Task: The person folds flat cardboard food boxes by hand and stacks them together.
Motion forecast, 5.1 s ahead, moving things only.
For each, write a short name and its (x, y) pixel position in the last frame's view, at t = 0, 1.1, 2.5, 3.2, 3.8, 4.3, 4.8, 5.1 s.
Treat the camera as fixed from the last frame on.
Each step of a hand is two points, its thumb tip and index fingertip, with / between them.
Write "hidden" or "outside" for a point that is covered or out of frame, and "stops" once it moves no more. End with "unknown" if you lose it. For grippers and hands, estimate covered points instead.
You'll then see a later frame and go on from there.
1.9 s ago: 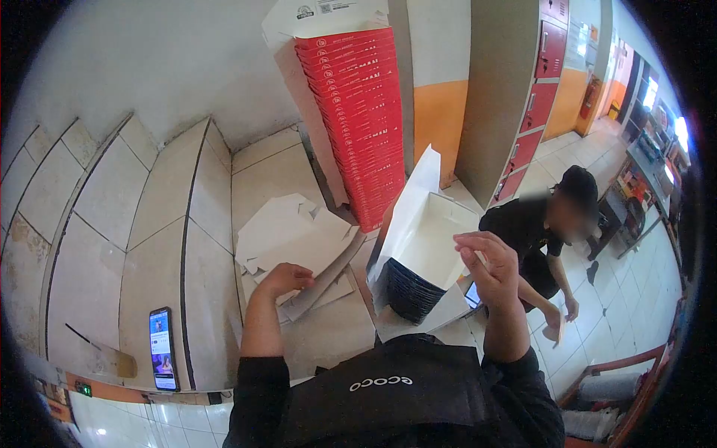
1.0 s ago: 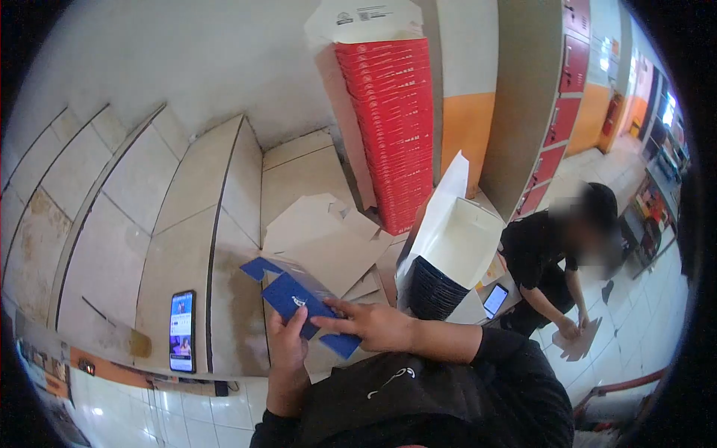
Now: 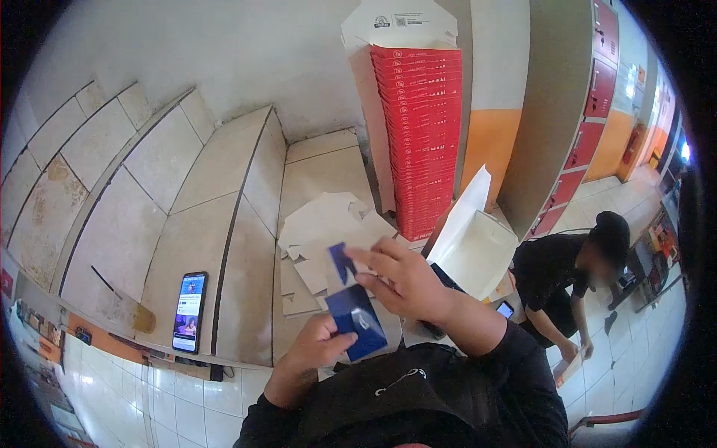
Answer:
blue cardboard food box: (353, 302) (290, 257) (355, 303) (364, 298) (348, 167) (482, 239) (464, 246) (468, 245)
left hand: (354, 335)/(362, 325) (262, 344)/(250, 296) (360, 333)/(360, 324) (355, 347)/(350, 347) (358, 355)/(354, 348) (457, 290)/(464, 280) (452, 307)/(466, 293) (456, 309)/(471, 296)
right hand: (364, 280)/(354, 260) (379, 250)/(370, 222) (364, 329)/(347, 310) (361, 343)/(353, 335) (370, 263)/(378, 257) (500, 273)/(508, 267) (477, 285)/(480, 279) (480, 287)/(480, 281)

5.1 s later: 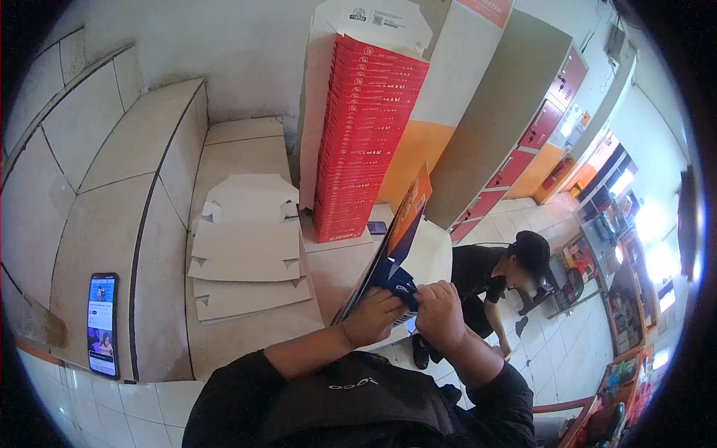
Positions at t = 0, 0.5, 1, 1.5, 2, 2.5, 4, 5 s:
blue cardboard food box: (248, 231) (248, 231) (248, 231) (248, 231) (248, 231) (249, 220) (236, 312) outside
left hand: (392, 320)/(408, 308) (397, 319)/(409, 310) (393, 315)/(402, 305) (398, 319)/(406, 312) (274, 285)/(269, 257) (248, 257)/(247, 256) (268, 334)/(263, 316) outside/(460, 445)
right hand: (419, 300)/(419, 294) (416, 308)/(414, 301) (416, 307)/(415, 303) (419, 245)/(418, 221) (466, 273)/(465, 259) (338, 385)/(322, 377) (293, 360)/(285, 342) outside

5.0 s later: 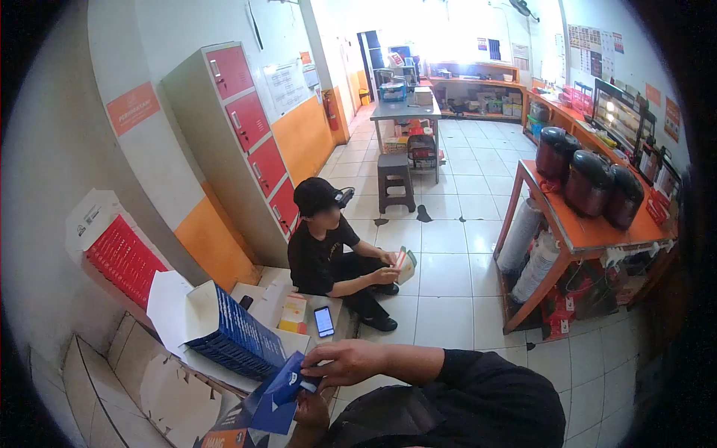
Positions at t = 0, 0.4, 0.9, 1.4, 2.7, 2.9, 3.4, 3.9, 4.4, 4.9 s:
blue cardboard food box: (267, 405) (287, 393) (369, 319) (399, 345) (331, 329) (338, 332) (332, 315) (327, 371) (294, 379) (164, 295)
left hand: (317, 386)/(299, 377) (359, 358)/(345, 345) (389, 356)/(392, 347) (384, 382)/(400, 373) (350, 336)/(344, 325) (355, 340)/(354, 339) (364, 347)/(366, 339) (344, 388)/(354, 383) (313, 397)/(317, 391) (207, 343)/(207, 333)
right hand: (320, 386)/(302, 373) (362, 365)/(353, 348) (408, 333)/(403, 321) (404, 341)/(402, 337) (389, 333)/(388, 330) (382, 341)/(383, 338) (357, 342)/(361, 336) (341, 352)/(341, 345) (308, 387)/(304, 379) (194, 306)/(199, 297)

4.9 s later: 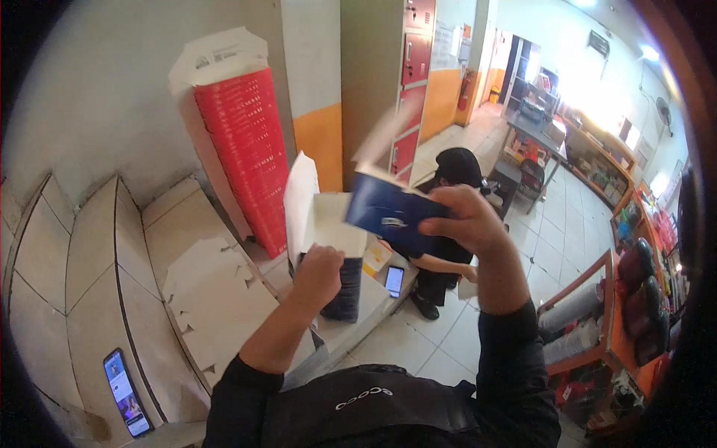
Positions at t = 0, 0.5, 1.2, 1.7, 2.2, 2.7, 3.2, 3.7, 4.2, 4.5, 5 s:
blue cardboard food box: (392, 202) (325, 217) (326, 214) (335, 226) (331, 222) stops
blue cardboard food box: (224, 308) (224, 308) (224, 308) (224, 308) (224, 308) (221, 303) (239, 294) (221, 293) (214, 292) (207, 295) (245, 305)
left hand: (338, 267)/(342, 255) (336, 278)/(341, 262) (331, 273)/(335, 262) (333, 276)/(339, 269) (295, 324)/(284, 301) (251, 328)/(252, 318) (237, 330)/(236, 320) (239, 318)/(225, 301) (237, 306)/(225, 291) (244, 311)/(226, 291) (274, 357)/(274, 341)
right hand: (421, 234)/(422, 224) (346, 246)/(352, 240) (345, 259)/(346, 256) (340, 209)/(336, 181) (349, 187)/(347, 170) (306, 335)/(293, 339) (257, 337)/(242, 306) (280, 321)/(264, 304) (279, 311)/(263, 299) (261, 312)/(251, 298) (229, 289)/(217, 276)

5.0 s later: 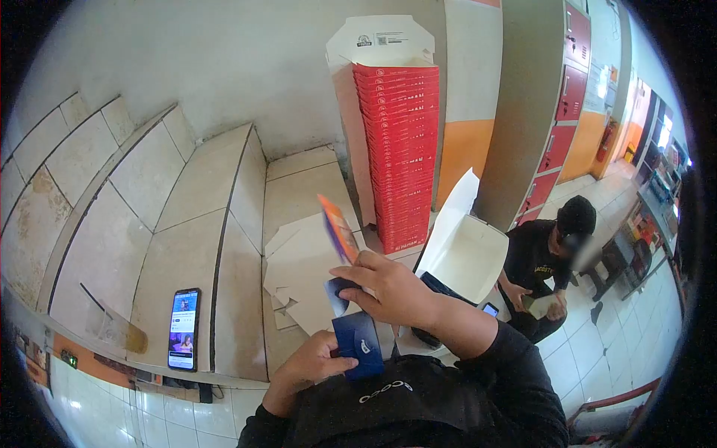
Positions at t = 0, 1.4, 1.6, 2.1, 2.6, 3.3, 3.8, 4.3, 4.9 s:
blue cardboard food box: (353, 308) (291, 275) (292, 289) (312, 291) (316, 278) (348, 275) (358, 290) (483, 159) (471, 235)
left hand: (355, 364)/(362, 349) (302, 301)/(302, 303) (302, 301)/(304, 303) (305, 297)/(298, 300) (313, 300)/(313, 302) (356, 327)/(356, 319) (348, 339)/(352, 331) (406, 333)/(422, 325) (443, 304)/(454, 295)
right hand: (348, 293)/(340, 275) (344, 297)/(345, 263) (362, 279)/(355, 265) (362, 292)/(361, 287) (365, 313)/(360, 306) (349, 309)/(337, 289) (353, 337)/(345, 336) (453, 237)/(465, 233) (472, 288)/(479, 287)

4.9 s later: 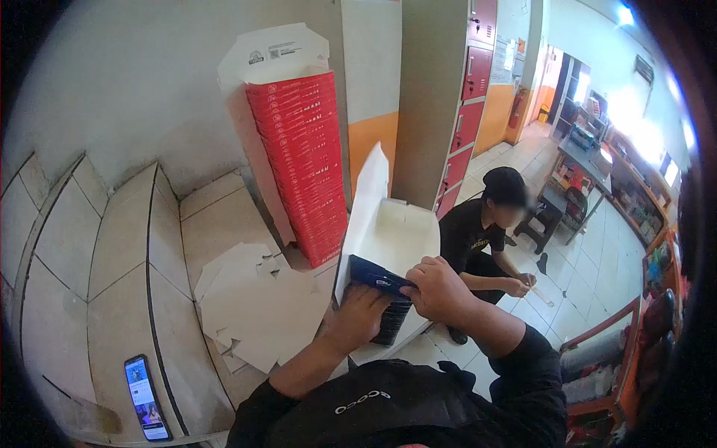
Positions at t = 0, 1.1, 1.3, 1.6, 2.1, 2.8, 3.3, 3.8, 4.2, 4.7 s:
blue cardboard food box: (390, 241) (390, 235) (395, 246) (398, 241) (393, 243) (391, 250) stops
blue cardboard food box: (267, 311) (267, 311) (267, 311) (267, 311) (267, 311) (267, 311) (267, 311) (261, 306) (282, 314) (254, 333)
left hand: (381, 311)/(390, 299) (386, 305)/(392, 295) (385, 309)/(394, 297) (389, 313)/(399, 299) (396, 314)/(405, 300) (391, 310)/(396, 304) (394, 312)/(398, 305) (311, 341)/(289, 322) (268, 341)/(269, 332) (232, 336)/(231, 324)
right hand: (406, 289)/(413, 286) (414, 247)/(421, 242) (405, 286)/(412, 271) (411, 291)/(408, 279) (404, 296)/(401, 286) (399, 228)/(397, 206) (401, 237)/(399, 209) (371, 373)/(356, 373) (296, 336)/(298, 332) (290, 364)/(268, 343)

